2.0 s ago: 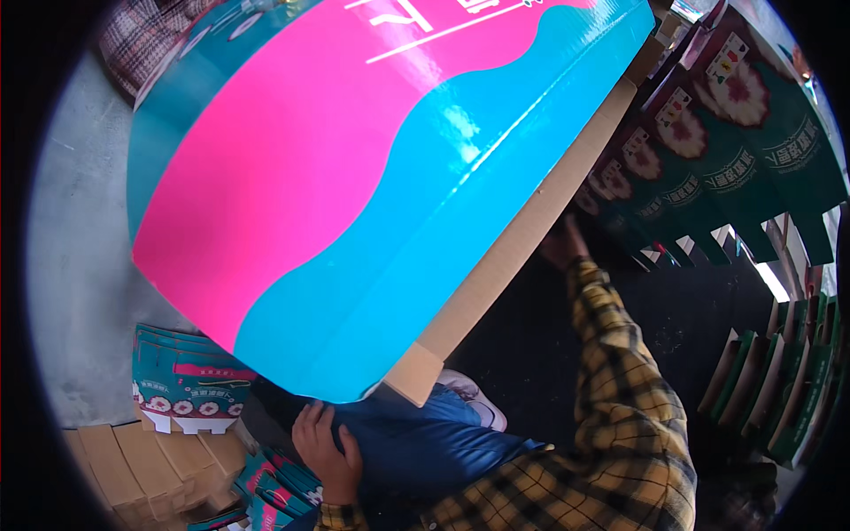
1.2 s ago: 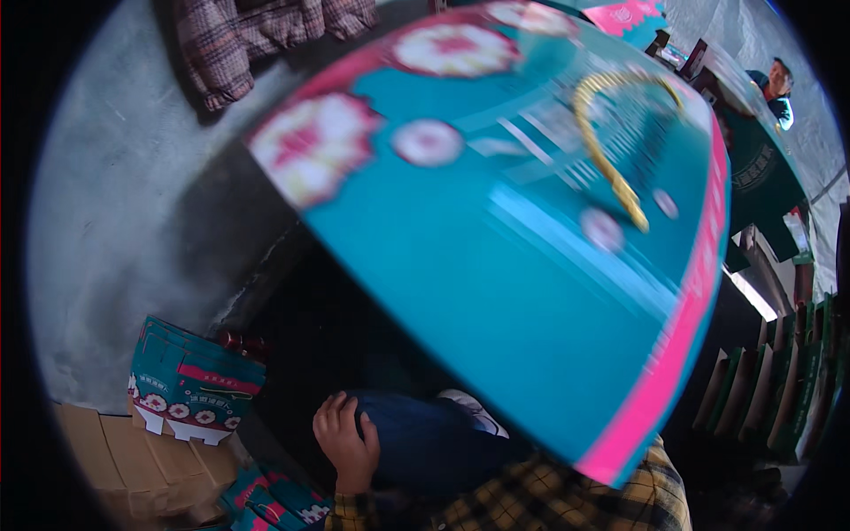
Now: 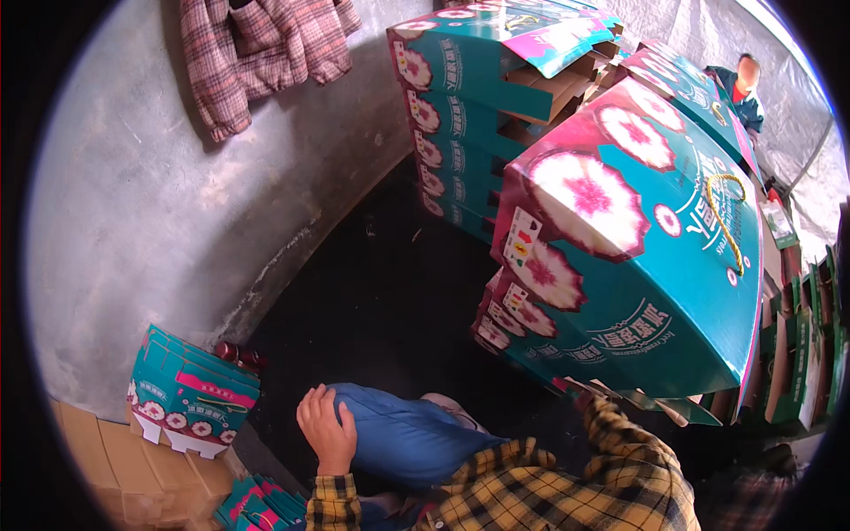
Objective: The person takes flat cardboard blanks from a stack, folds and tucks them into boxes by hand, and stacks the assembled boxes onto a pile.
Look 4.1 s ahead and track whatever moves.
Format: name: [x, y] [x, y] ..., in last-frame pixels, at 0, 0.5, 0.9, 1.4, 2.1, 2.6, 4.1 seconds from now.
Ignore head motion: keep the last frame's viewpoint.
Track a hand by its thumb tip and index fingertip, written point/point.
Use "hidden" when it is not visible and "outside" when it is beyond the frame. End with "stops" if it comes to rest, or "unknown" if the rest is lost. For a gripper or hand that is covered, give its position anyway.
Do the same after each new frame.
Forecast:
stack of assembled teal and pink boxes: [618, 265] [649, 299] [637, 302] [678, 304] [660, 293] [674, 264] outside
left hand: [343, 402]/[332, 388] [345, 392]/[336, 376] [340, 398]/[330, 381] [351, 401]/[340, 383] [345, 411]/[335, 395] [332, 434]/[322, 418] outside
right hand: [576, 384]/[574, 385] [519, 410]/[516, 411] [512, 372]/[521, 360] [534, 367]/[541, 352] [539, 360]/[545, 350] [567, 335]/[570, 329] [286, 454]/[276, 446]

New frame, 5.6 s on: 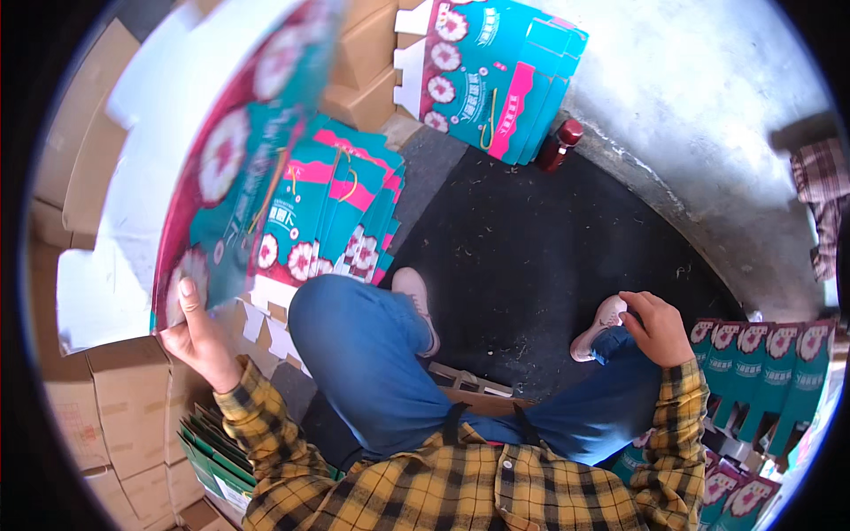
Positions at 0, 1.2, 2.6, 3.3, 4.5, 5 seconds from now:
teal and pink cardboard gift box: [199, 173] [560, 248] [610, 273] [613, 278] [606, 267] [565, 259]
left hand: [192, 275]/[193, 259] [508, 178]/[498, 121] [536, 331]/[569, 290] [530, 336]/[573, 297] [576, 347]/[592, 317] [499, 314]/[504, 300]
right hand: [629, 312]/[628, 290] [602, 289]/[592, 298] [656, 219]/[673, 197] [666, 197]/[670, 202] [636, 228]/[639, 226] [631, 242]/[631, 257]

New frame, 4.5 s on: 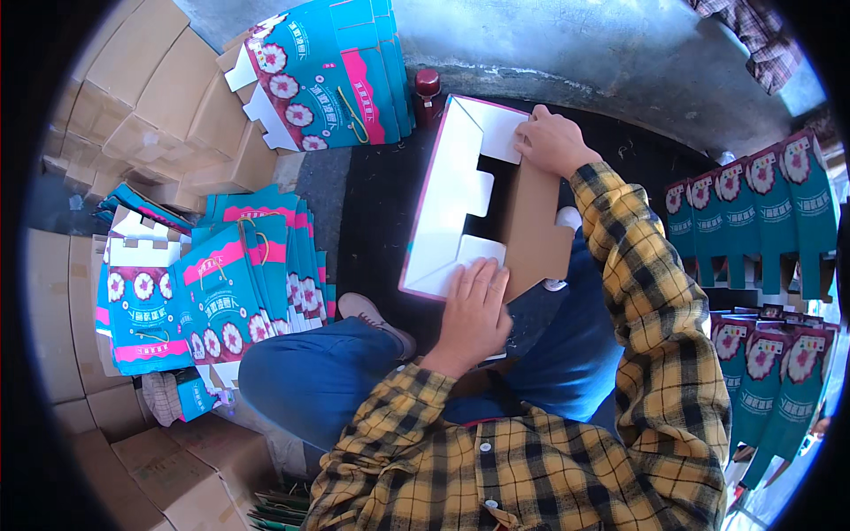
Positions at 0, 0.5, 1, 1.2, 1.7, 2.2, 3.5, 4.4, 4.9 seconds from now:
teal and pink cardboard gift box: [485, 206] [433, 221] [412, 221] [419, 227] [415, 226] [415, 230] [433, 249] stops
left hand: [503, 297]/[501, 262] [406, 304]/[405, 287] [419, 280]/[395, 247] [422, 281]/[400, 250] [422, 279]/[402, 250] [300, 264]/[321, 261] [336, 275]/[357, 273] [370, 282]/[364, 281] [339, 280]/[350, 275]
right hand: [519, 140]/[525, 136] [514, 160]/[529, 173] [474, 227]/[447, 193] [479, 231]/[454, 203] [480, 230]/[457, 203] [508, 131]/[498, 157] [507, 177]/[502, 187] [487, 171]/[502, 171] [494, 223]/[494, 177]

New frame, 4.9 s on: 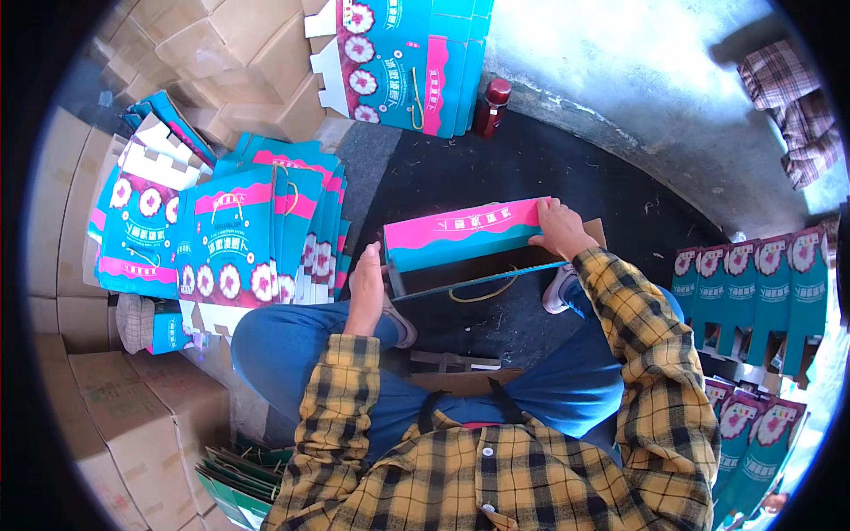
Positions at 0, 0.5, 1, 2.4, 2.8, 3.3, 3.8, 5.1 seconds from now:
teal and pink cardboard gift box: [471, 248] [485, 253] [477, 246] [615, 259] [619, 266] [642, 275] [644, 272] [627, 257]
left hand: [381, 248]/[389, 246] [415, 276]/[399, 254] [414, 266]/[398, 258] [571, 298]/[565, 264] [555, 288]/[553, 266] [492, 304]/[493, 286] [488, 309]/[487, 292] [270, 291]/[279, 284]
right hand: [535, 240]/[548, 198] [559, 212]/[580, 201] [547, 259]/[552, 223] [643, 316]/[658, 305] [580, 281]/[608, 262] [604, 269]/[630, 257] [619, 266]/[641, 255] [550, 267]/[547, 246]

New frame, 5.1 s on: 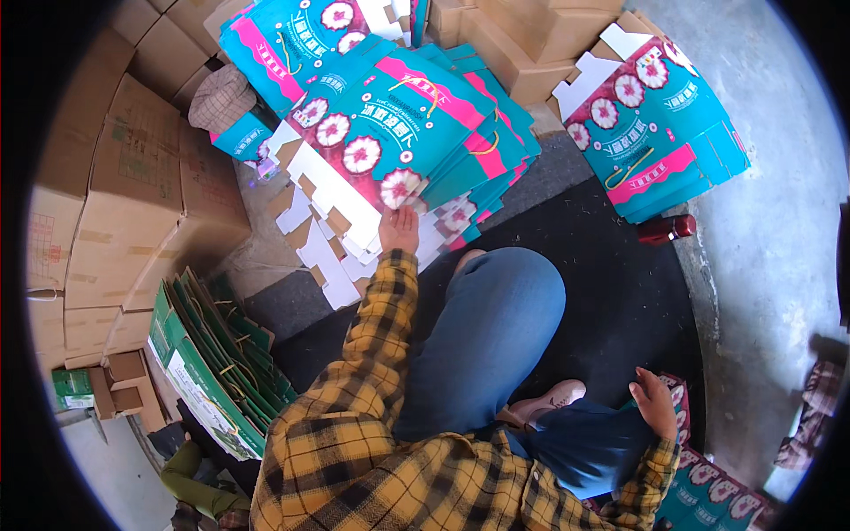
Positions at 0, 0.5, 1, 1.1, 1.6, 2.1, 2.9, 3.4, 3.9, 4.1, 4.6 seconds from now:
teal and pink cardboard gift box: [376, 143] [368, 119] [563, 76] [680, 183] [676, 306] [688, 299] [670, 335] [666, 338] [664, 332] [665, 329] [657, 313]
left hand: [383, 202]/[393, 203] [351, 153]/[363, 150] [522, 174]/[521, 150] [617, 207]/[616, 175] [672, 267]/[674, 247] [658, 345]/[699, 273] [608, 342]/[658, 333] [608, 376]/[638, 351] [621, 368]/[638, 349] [618, 402]/[639, 376] [597, 345]/[609, 338]
right hand: [633, 383]/[640, 366] [633, 383]/[641, 368] [641, 385]/[651, 370] [649, 382]/[659, 368] [707, 381]/[716, 352] [711, 330]/[694, 321] [720, 334]/[709, 328] [720, 333]/[708, 327] [717, 330]/[705, 327] [716, 330]/[704, 326] [738, 343]/[718, 327]

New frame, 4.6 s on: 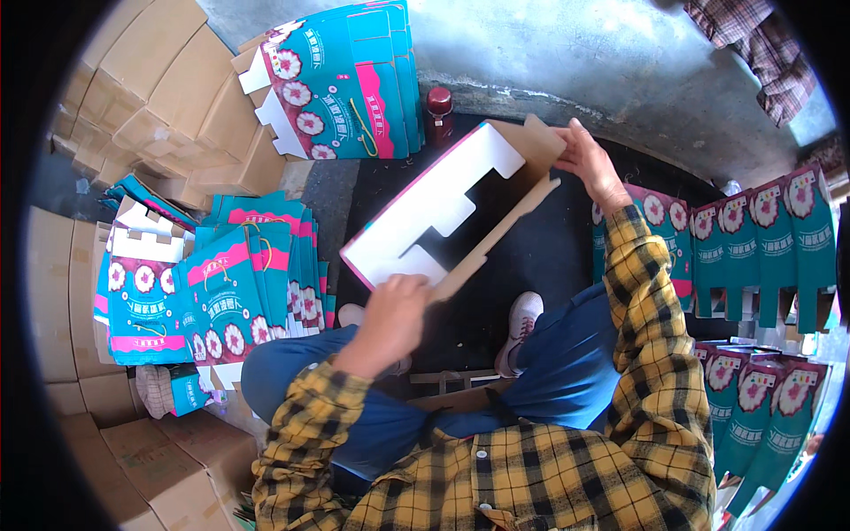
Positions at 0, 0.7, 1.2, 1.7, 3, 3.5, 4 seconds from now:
teal and pink cardboard gift box: [452, 212] [428, 210] [439, 213] [438, 219] [469, 240] [468, 248] [470, 249]
left hand: [421, 304]/[427, 287] [410, 267]/[399, 231] [423, 276]/[410, 241] [361, 232]/[331, 212] [328, 255]/[354, 247] [354, 250]/[381, 251] [395, 264]/[384, 262]
right hand: [571, 118]/[546, 130] [499, 234]/[481, 178] [497, 237]/[486, 206] [529, 159]/[534, 148] [560, 166]/[552, 167] [557, 171]/[540, 192] [540, 194]/[546, 204]

